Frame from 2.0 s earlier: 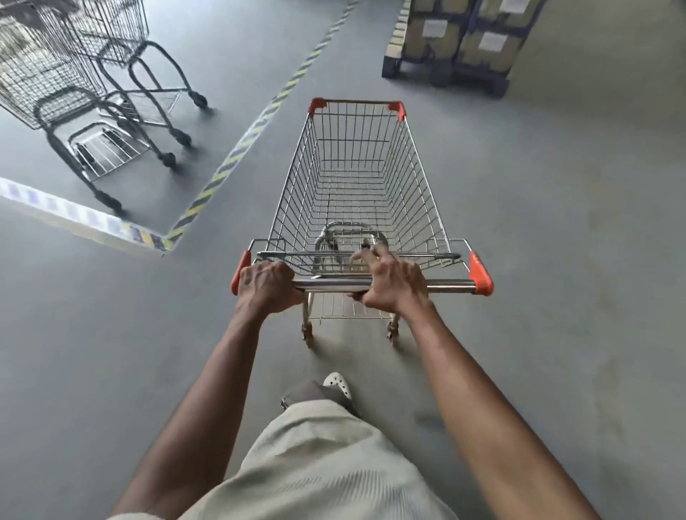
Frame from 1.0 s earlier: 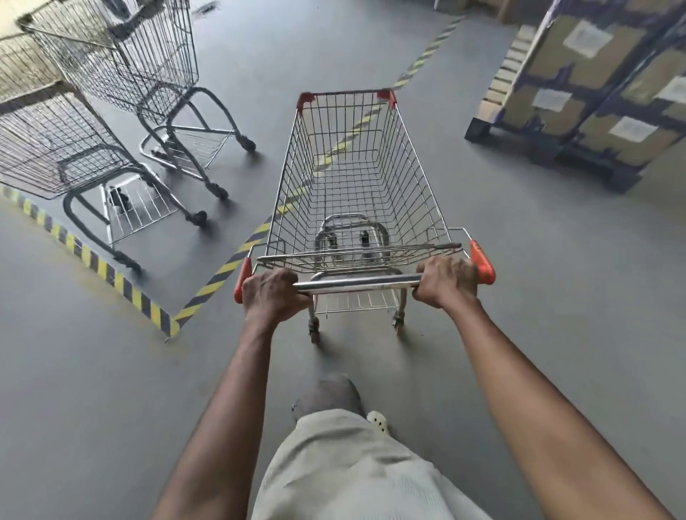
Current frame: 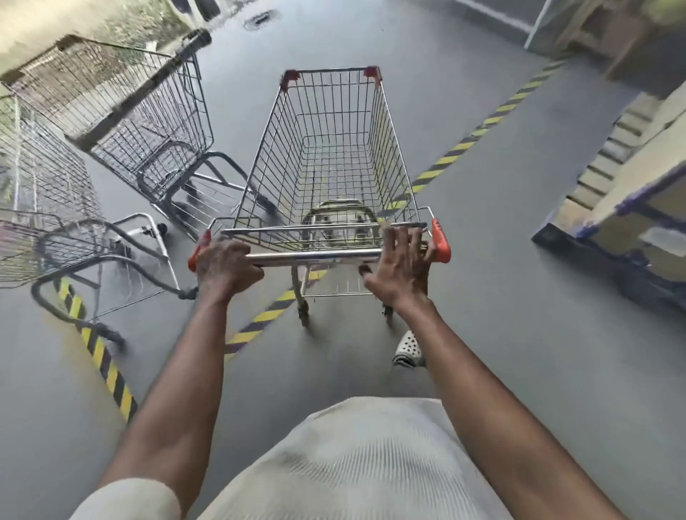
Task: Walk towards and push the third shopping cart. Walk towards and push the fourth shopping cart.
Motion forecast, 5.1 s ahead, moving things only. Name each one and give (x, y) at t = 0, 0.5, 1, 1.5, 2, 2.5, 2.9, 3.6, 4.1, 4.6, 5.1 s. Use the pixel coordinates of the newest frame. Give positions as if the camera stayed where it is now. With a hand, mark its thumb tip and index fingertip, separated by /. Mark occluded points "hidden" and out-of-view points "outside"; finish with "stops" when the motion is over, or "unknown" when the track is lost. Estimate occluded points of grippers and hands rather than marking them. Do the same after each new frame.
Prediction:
wire shopping cart with two red front corners: (330, 161) (328, 57) outside outside outside outside hidden hidden hidden hidden hidden
left hand: (253, 271)/(247, 266) (280, 177)/(239, 134) (257, 100)/(230, 61) (249, 72)/(233, 54) (341, 104)/(334, 79) (534, 161)/(527, 155) outside outside outside outside unknown
right hand: (363, 273)/(382, 231) (347, 149)/(351, 117) (326, 88)/(325, 52) (323, 69)/(326, 17) (379, 94)/(385, 84) (581, 186)/(600, 196) outside outside outside unknown

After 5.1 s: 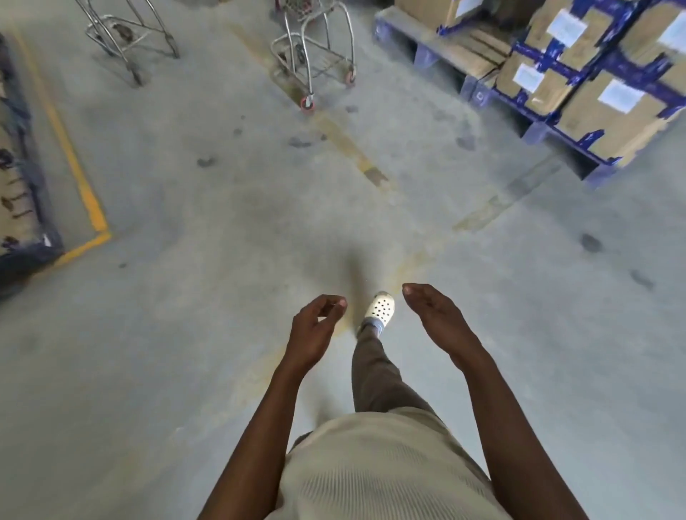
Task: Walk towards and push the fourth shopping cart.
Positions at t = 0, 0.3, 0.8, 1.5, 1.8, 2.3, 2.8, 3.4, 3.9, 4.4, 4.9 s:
wire shopping cart with red front-left corner: (311, 30) (311, 30) (311, 30) (311, 30) (311, 30) outside outside outside outside outside outside
left hand: (343, 305)/(347, 305) (348, 163)/(352, 165) (351, 53)/(353, 57) outside outside outside outside outside outside outside outside
right hand: (404, 290)/(400, 288) (397, 147)/(393, 154) (377, 48)/(375, 54) outside outside outside outside outside outside outside outside

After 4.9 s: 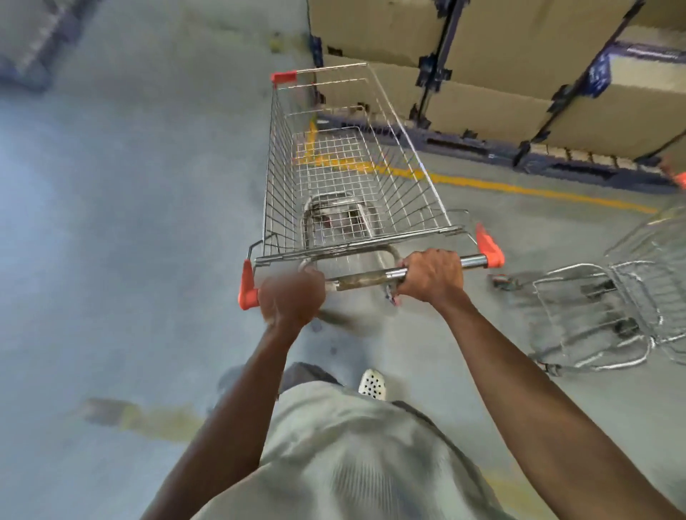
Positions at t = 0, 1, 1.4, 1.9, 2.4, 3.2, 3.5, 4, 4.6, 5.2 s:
wire shopping cart with red front-left corner: (343, 177) (106, 57) (2, 10) outside outside outside outside outside outside outside
left hand: (310, 272)/(302, 295) (110, 129)/(115, 157) (29, 78)/(29, 104) outside outside outside outside outside outside outside
right hand: (392, 284)/(405, 272) (190, 111)/(199, 112) (100, 60)/(102, 56) outside outside outside outside outside outside outside

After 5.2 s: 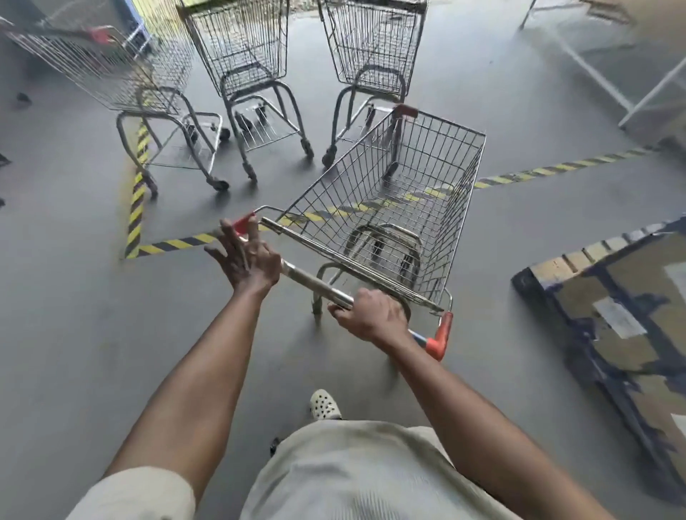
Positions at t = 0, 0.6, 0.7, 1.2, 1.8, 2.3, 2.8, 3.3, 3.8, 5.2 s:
wire shopping cart with red front-left corner: (386, 214) (380, 133) (385, 119) (381, 84) (326, 54) (351, 46) (437, 35) (511, 6) outside outside
left hand: (261, 244)/(254, 222) (295, 164)/(285, 178) (301, 150)/(292, 162) (303, 130)/(289, 134) (266, 94)/(253, 103) (288, 91)/(274, 98) (365, 75)/(351, 84) (440, 48)/(424, 63) (487, 29)/(469, 42) outside
right hand: (330, 303)/(356, 306) (317, 204)/(351, 237) (318, 189)/(352, 223) (317, 153)/(345, 187) (255, 128)/(276, 161) (280, 118)/(289, 143) (364, 99)/(380, 128) (450, 76)/(469, 100) (513, 36)/(531, 67) outside

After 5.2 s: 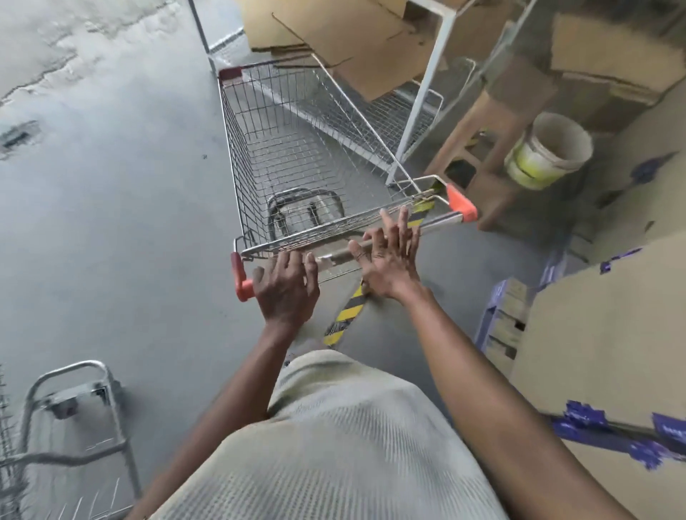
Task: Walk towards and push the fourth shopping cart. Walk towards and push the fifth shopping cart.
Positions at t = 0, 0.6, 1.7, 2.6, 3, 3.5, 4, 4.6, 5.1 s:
wire shopping cart with red front-left corner: (316, 166) (323, 82) (275, 96) (275, 96) hidden hidden hidden hidden hidden
left hand: (303, 256)/(295, 269) (350, 179)/(343, 189) (276, 286)/(251, 283) outside outside unknown
right hand: (351, 243)/(365, 233) (378, 146)/(387, 146) (257, 212)/(255, 216) outside outside unknown

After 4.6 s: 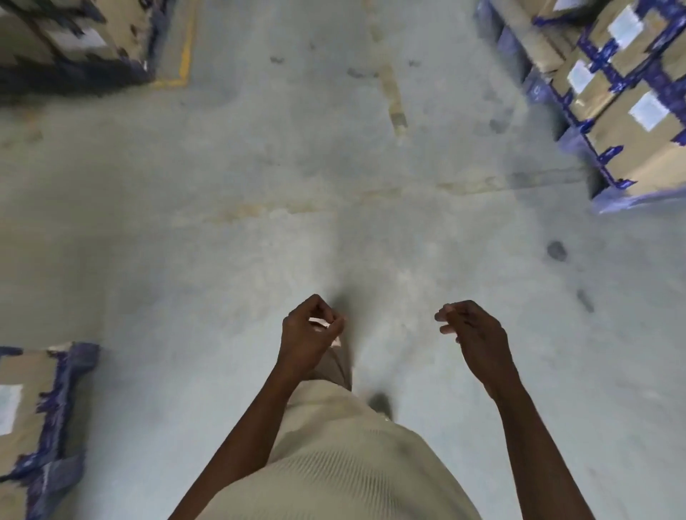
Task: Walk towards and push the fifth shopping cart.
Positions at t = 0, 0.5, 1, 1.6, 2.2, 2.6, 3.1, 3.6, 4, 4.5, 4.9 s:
left hand: (343, 320)/(329, 326) (358, 97)/(352, 77) outside outside outside outside outside outside outside outside outside
right hand: (447, 309)/(442, 317) (399, 96)/(398, 95) (374, 11)/(376, 12) outside outside outside outside outside outside outside outside

